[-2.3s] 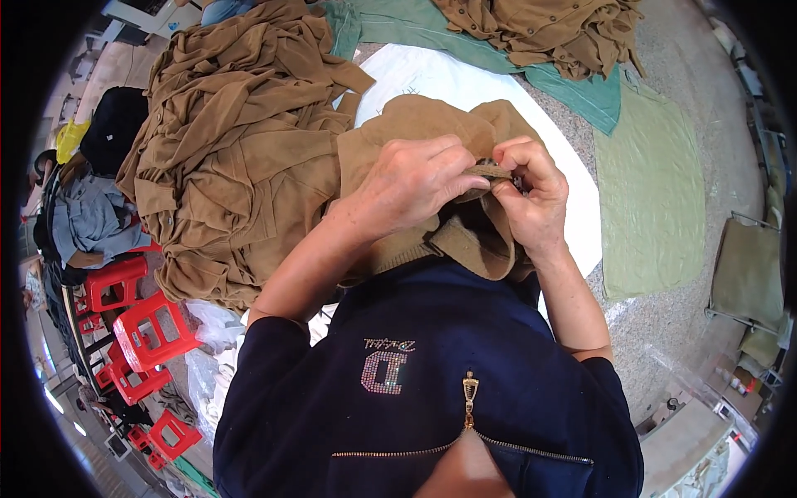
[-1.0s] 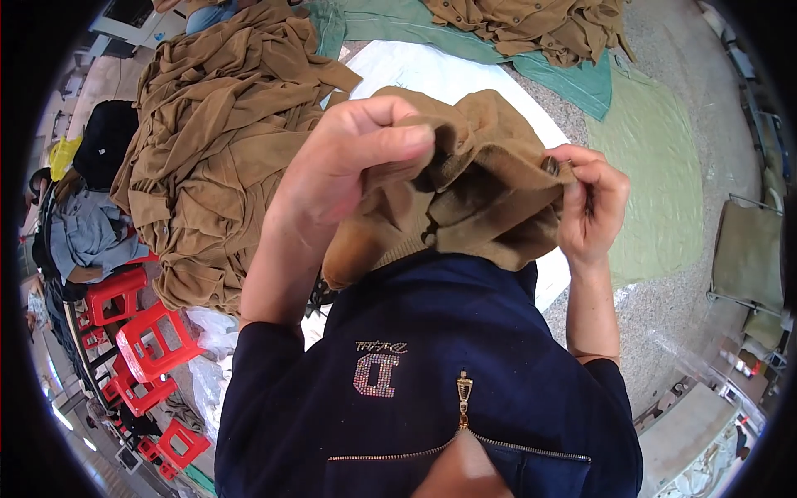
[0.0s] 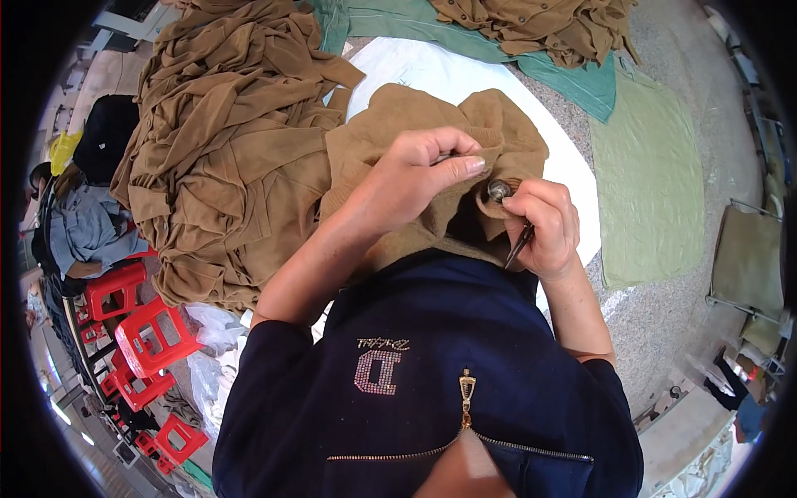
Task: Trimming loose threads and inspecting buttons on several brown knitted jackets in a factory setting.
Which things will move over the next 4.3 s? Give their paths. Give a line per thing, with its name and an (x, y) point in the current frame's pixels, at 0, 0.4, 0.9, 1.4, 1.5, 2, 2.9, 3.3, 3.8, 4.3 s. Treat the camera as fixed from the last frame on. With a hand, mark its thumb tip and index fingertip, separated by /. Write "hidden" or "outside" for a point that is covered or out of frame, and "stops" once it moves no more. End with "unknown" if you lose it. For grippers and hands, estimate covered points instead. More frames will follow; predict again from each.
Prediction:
small black thread snips: (521, 242) (511, 222) (512, 199) (511, 202) (502, 204) (523, 178) (523, 185) (522, 189) (518, 196) (468, 232)
left hand: (476, 165)/(482, 168) (475, 203)/(479, 169) (464, 196)/(466, 166) (463, 180)/(449, 178) (458, 171)/(454, 166) (434, 177)/(450, 160) (439, 180)/(455, 162) (441, 178)/(456, 165) (445, 190)/(464, 176) (392, 132)/(398, 122)
right hand: (504, 204)/(509, 194) (493, 200)/(497, 181) (487, 193)/(494, 178) (483, 192)/(493, 184) (481, 190)/(491, 183) (496, 179)/(513, 149) (496, 173)/(501, 165) (479, 206)/(498, 170) (488, 195)/(493, 195) (457, 222)/(474, 202)

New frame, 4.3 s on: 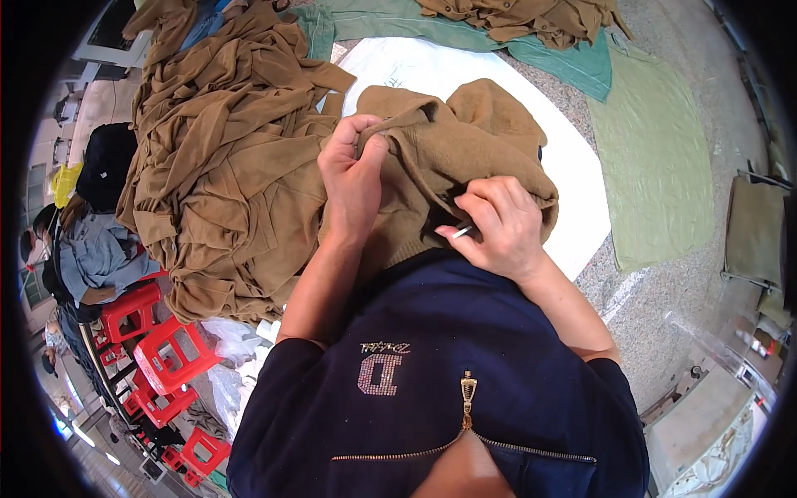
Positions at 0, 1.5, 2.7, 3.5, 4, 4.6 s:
brown knitted jacket: (436, 172) (410, 168) (411, 160) (417, 163) (433, 166) (430, 166)
small black thread snips: (466, 229) (475, 238) (488, 194) (491, 201) (506, 189) (458, 166)
left hand: (379, 135)/(383, 124) (448, 210)/(442, 172) (445, 202)/(442, 174) (435, 179)/(429, 177) (422, 175)/(432, 157) (419, 184)/(427, 161)
right hand: (454, 219)/(468, 198) (467, 206)/(454, 193) (458, 193)/(467, 181) (467, 185)/(470, 178) (468, 184)/(470, 167) (463, 177)/(470, 155)

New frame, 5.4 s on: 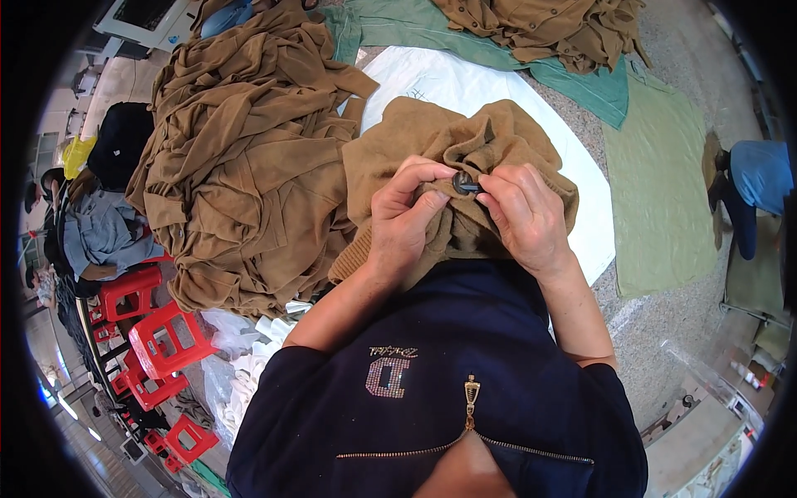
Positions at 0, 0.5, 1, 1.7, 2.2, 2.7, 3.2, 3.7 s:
small black thread snips: (474, 188) (504, 209) (571, 217) (500, 247) (493, 219) (507, 216) (466, 240) hidden
right hand: (481, 198)/(489, 181) (493, 212)/(500, 201) (547, 206)/(548, 190) (467, 223)/(472, 219) (465, 212)/(468, 197) (465, 210)/(477, 200) (454, 232)/(447, 207) (525, 205)/(531, 166)

